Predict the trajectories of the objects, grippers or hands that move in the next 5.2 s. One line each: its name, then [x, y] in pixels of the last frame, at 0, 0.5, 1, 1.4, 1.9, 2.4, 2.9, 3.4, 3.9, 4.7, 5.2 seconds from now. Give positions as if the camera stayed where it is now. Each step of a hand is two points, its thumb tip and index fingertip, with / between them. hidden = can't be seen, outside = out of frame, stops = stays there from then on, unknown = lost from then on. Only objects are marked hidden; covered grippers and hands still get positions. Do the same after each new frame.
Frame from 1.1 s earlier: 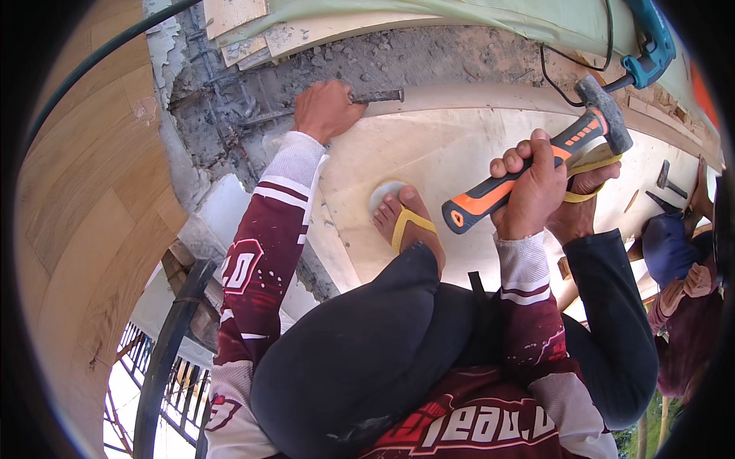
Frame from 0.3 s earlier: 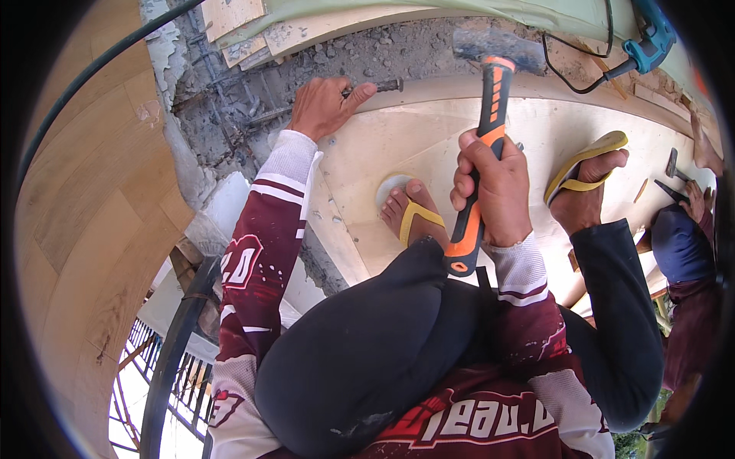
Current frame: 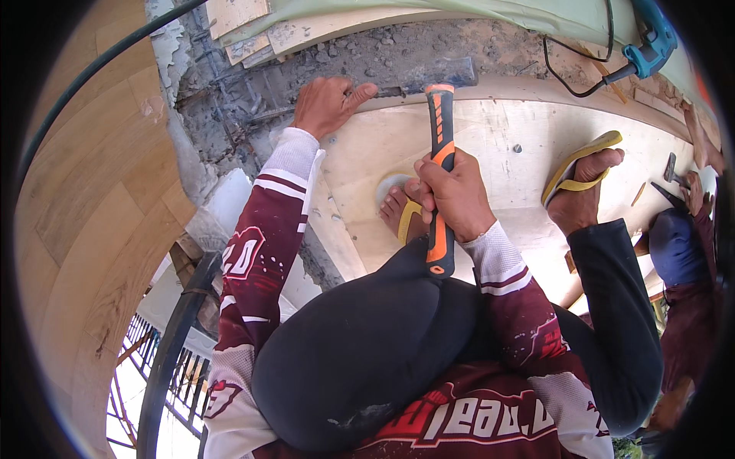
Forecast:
hammer with orange and black handle: [442, 149] [548, 112] [522, 89] [545, 50] [499, 34] [492, 28] [467, 10] outside [491, 4] [453, 2] outside
steel chisel: [330, 102] [363, 93] [300, 41] [288, 40] [284, 30] [227, 67] [211, 81] [252, 84] [254, 85] [204, 87] [194, 104]
left hand: [377, 91]/[341, 104] [411, 94]/[362, 99] [332, 23]/[307, 54] [317, 19]/[297, 49] outside/[304, 32] [276, 24]/[243, 57] [226, 44]/[219, 62] [313, 46]/[267, 52] [288, 45]/[265, 59] [202, 53]/[209, 69] [193, 62]/[201, 81]
right hand: [442, 150]/[444, 159] [526, 94]/[529, 106] [497, 83]/[496, 91] [500, 36]/[496, 46] [472, 42]/[475, 47] [463, 41]/[468, 47] [425, 58]/[429, 52] [423, 53]/[423, 49] [442, 48]/[442, 39] [409, 59]/[409, 48] [372, 48]/[378, 4]

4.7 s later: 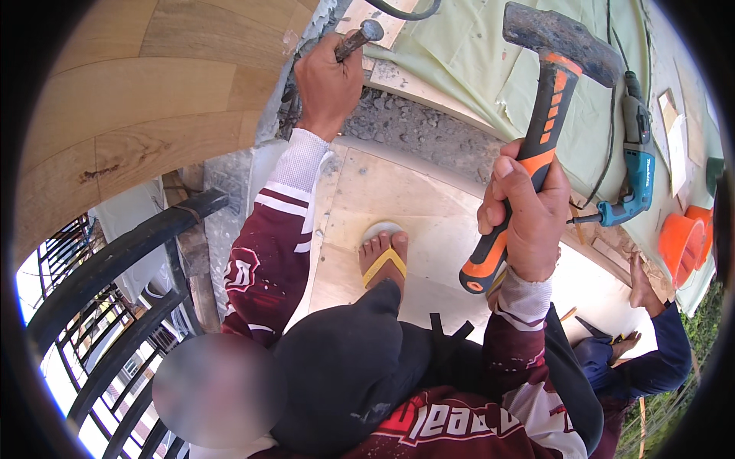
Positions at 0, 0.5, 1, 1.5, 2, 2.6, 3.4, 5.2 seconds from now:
hammer with orange and black handle: [539, 149] [578, 145] [573, 160] [544, 176] [451, 208] [448, 218] [603, 254] [559, 254]
steel chisel: [330, 63] [317, 68] [383, 132] [371, 137] [370, 128] stops
left hand: [354, 41]/[343, 54] [347, 42]/[336, 58] [413, 139]/[413, 132] [399, 145]/[392, 141] [403, 137]/[401, 128] [403, 136]/[392, 128] [399, 132]/[387, 129] [397, 134]/[383, 126]
right hand: [503, 161]/[503, 155] [522, 157]/[531, 142] [540, 152]/[540, 147] [521, 164]/[522, 162] [443, 215]/[443, 218] [433, 224]/[433, 228] [587, 234]/[579, 236] [585, 256]/[555, 230]

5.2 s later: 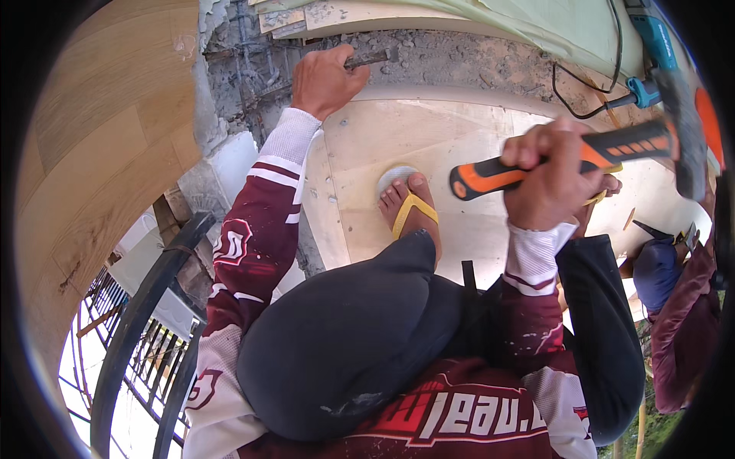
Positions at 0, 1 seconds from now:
hammer with orange and black handle: [599, 150] [669, 191]
right hand: [633, 149]/[585, 119] [690, 137]/[675, 139]

